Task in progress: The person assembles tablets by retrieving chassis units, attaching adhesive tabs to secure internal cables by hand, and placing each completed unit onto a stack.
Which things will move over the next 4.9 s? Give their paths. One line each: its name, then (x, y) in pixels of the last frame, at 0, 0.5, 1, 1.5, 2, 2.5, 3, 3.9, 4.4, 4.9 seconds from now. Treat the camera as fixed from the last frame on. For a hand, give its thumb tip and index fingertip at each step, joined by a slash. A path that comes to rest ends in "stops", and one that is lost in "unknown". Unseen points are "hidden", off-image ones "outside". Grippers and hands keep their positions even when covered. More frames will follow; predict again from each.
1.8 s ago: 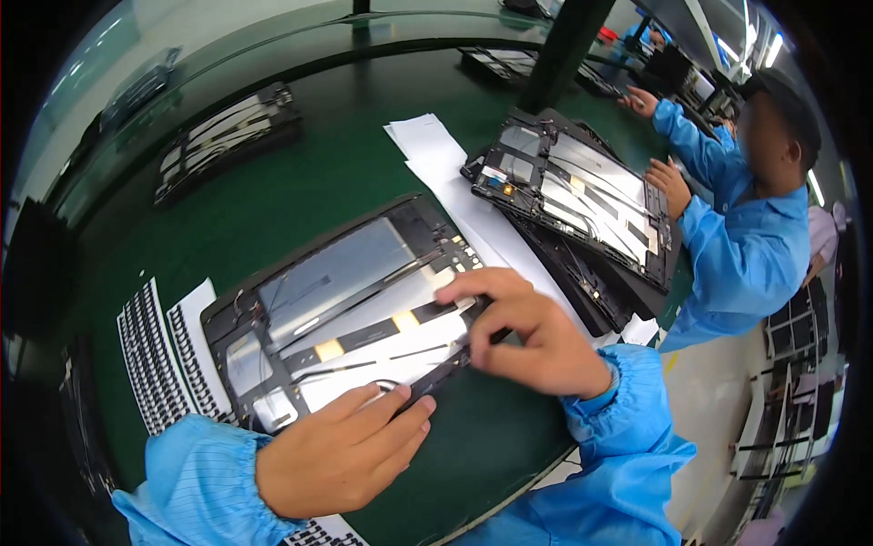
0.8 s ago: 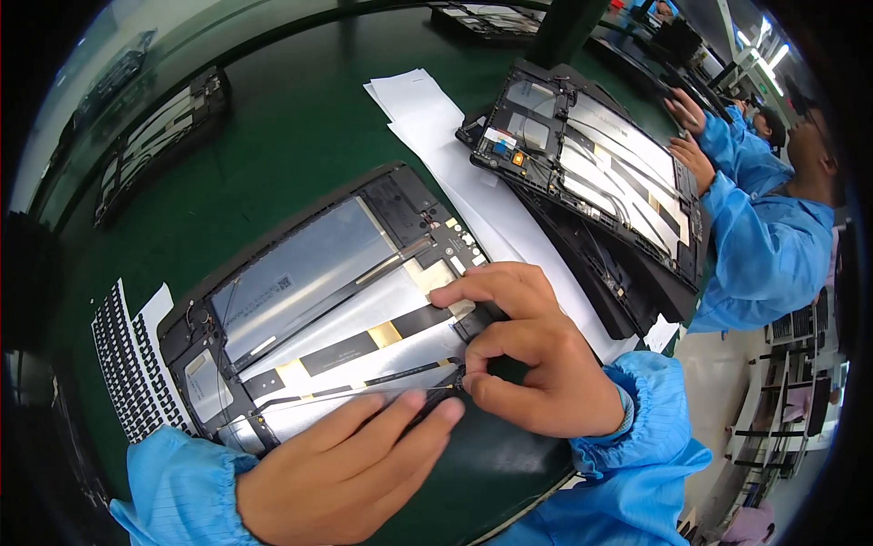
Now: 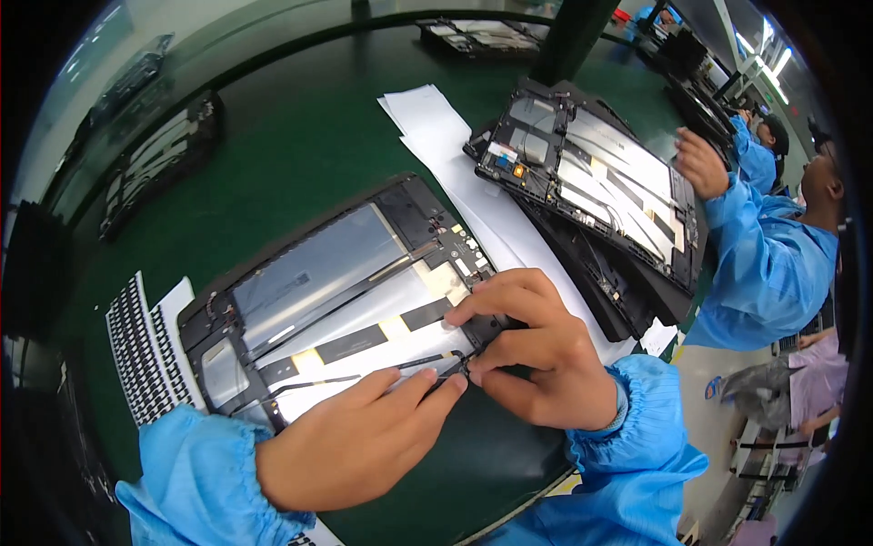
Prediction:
open tablet chassis on black foam pad: (341, 314) (319, 325) (60, 422) (73, 433) stops
open tablet chassis on black foam pad: (157, 157) (157, 157) (157, 157) (157, 157) (131, 187) (160, 150) (351, 313) (310, 351) stops
left hand: (407, 443)/(432, 410) (272, 451)/(225, 397) (141, 507)/(103, 496) (103, 478)/(72, 478) (113, 247)/(80, 252) (91, 322)/(45, 277) (226, 436)/(206, 383) (241, 485)/(220, 445) (328, 498)/(324, 474) (331, 511)/(324, 478)
right hand: (489, 376)/(485, 370) (467, 284)/(485, 252) (46, 274)/(53, 252) (63, 266)/(73, 250) (156, 161)/(189, 156) (324, 42)/(319, 35) (432, 291)/(414, 273) (391, 428)/(386, 428) stops

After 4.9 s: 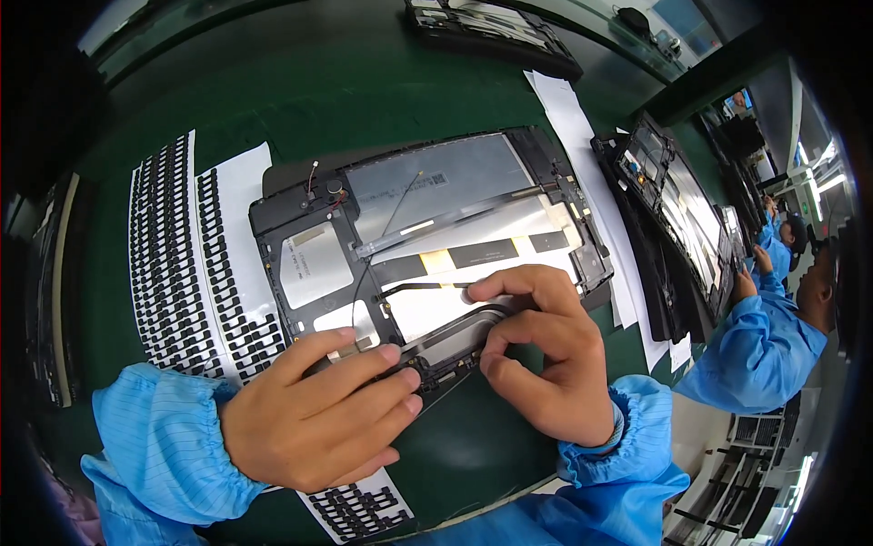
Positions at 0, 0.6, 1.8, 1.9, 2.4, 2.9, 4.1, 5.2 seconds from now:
left hand: (388, 446)/(405, 403) (406, 437)/(433, 395) unknown
right hand: (495, 363)/(497, 358) (515, 370)/(518, 361) (497, 373)/(494, 361) (497, 373)/(495, 361) (499, 367)/(494, 357) (332, 443)/(344, 448) (572, 309)/(570, 304) (569, 316)/(576, 300)

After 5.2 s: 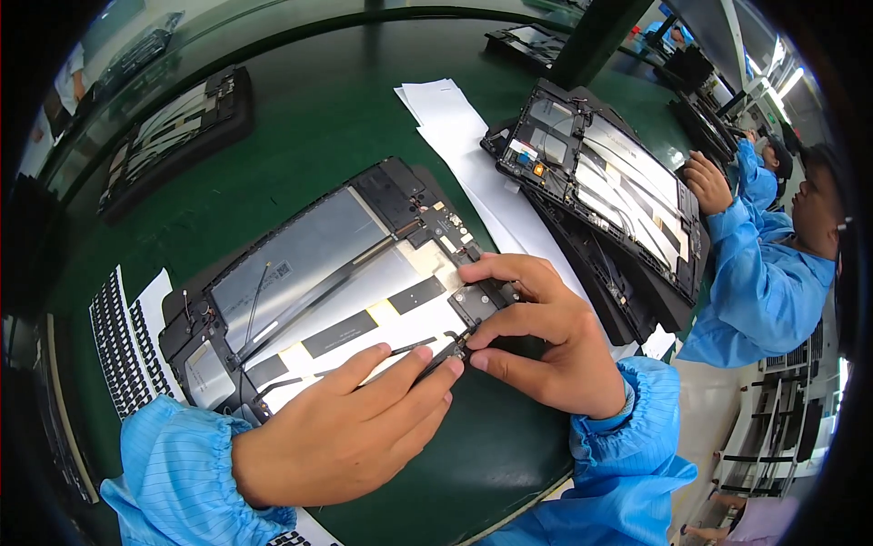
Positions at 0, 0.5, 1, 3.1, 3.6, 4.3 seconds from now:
open tablet chassis on black foam pad: (338, 307) (338, 307) (343, 292) (53, 416) stops
open tablet chassis on black foam pad: (170, 136) (170, 136) (170, 136) (260, 131) (335, 323) (317, 331)
left hand: (403, 446)/(437, 400) (382, 457)/(424, 400) (284, 441)/(208, 376) (112, 341)/(86, 274) (253, 475)/(217, 409) (246, 476)/(204, 407)
right hand: (482, 361)/(479, 348) (474, 345)/(476, 326) (499, 250)/(508, 218) (432, 57)/(409, 41) (420, 341)/(400, 318) (221, 434)/(212, 413)

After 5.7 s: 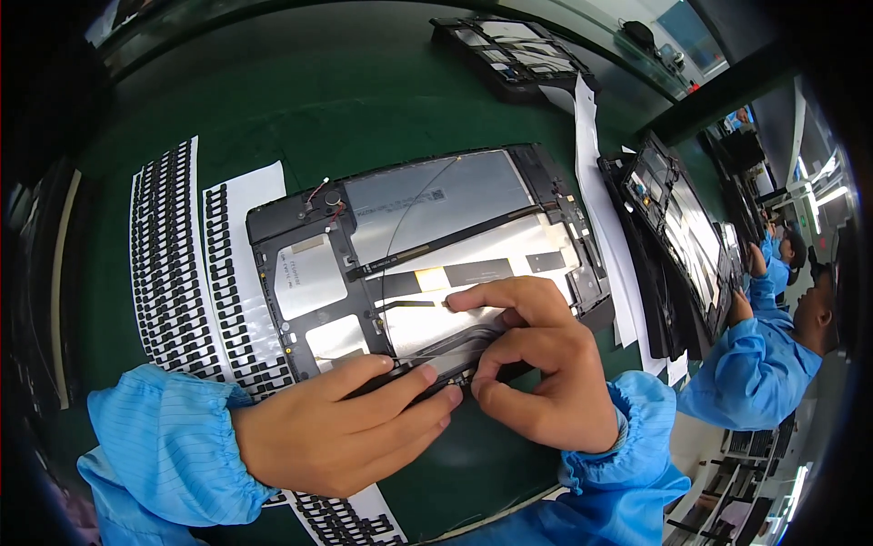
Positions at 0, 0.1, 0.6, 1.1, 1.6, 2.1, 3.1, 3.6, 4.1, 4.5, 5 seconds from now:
left hand: (393, 433)/(430, 419) (396, 433)/(429, 417) (389, 443)/(422, 414) (336, 456)/(368, 406) (300, 469)/(312, 418) (308, 490)/(316, 444) (463, 421)/(509, 369) (483, 403)/(530, 358) (485, 390)/(531, 353) outside/(576, 529) (318, 387)/(279, 308)
right hand: (488, 388)/(495, 383) (499, 388)/(501, 381) (487, 387)/(487, 377) (516, 381)/(507, 374) (350, 483)/(348, 478) (565, 383)/(573, 379) (564, 332)/(567, 326) (570, 339)/(577, 322) (572, 333)/(573, 326) (616, 275)/(625, 257) (565, 268)/(582, 236)

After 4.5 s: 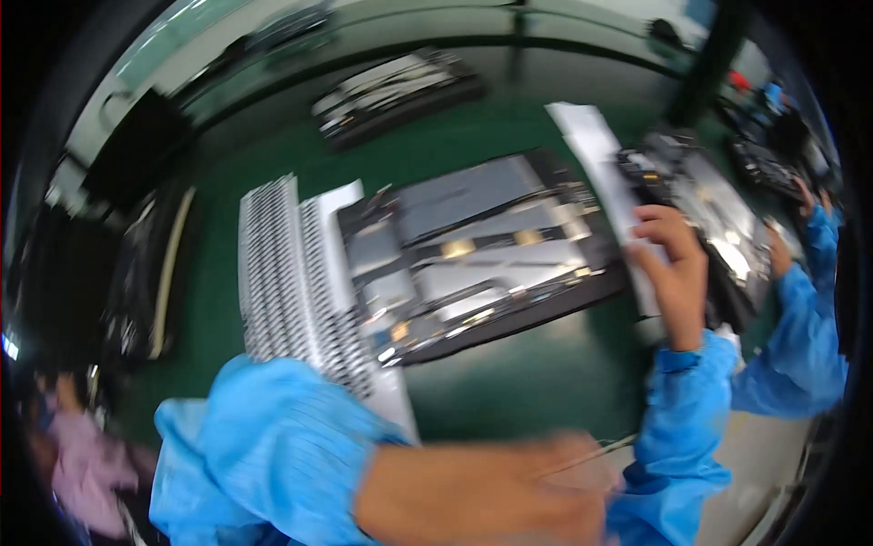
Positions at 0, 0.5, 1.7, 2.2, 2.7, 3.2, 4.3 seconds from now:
open tablet chassis on black foam pad: (475, 253) (473, 253) (132, 268) stops
open tablet chassis on black foam pad: (396, 93) (396, 93) (396, 93) (396, 93) (396, 93) (296, 120) (494, 257)
left hand: (514, 508)/(581, 480) (377, 339)/(354, 281) (150, 329)/(100, 324) (147, 294)/(132, 271) (273, 187)/(246, 168) (270, 174)/(236, 158) (360, 368)/(364, 309)
right hand: (635, 252)/(639, 233) (591, 254)/(605, 225) (119, 169)/(115, 150) unknown

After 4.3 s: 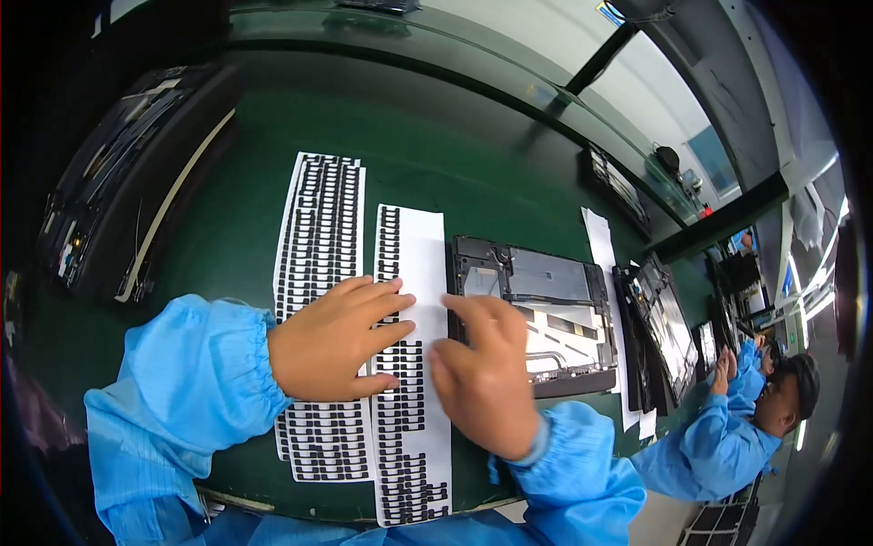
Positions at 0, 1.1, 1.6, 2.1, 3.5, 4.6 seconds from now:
left hand: (384, 384)/(409, 328) (457, 430)/(473, 413) (457, 429)/(470, 422) (478, 420)/(496, 411) (394, 475)/(430, 448) (512, 418)/(546, 397)
right hand: (450, 358)/(452, 352) (542, 391)/(543, 387) (539, 392)/(545, 386) (547, 399)/(555, 388) (433, 488)/(437, 479) (589, 376)/(590, 374)

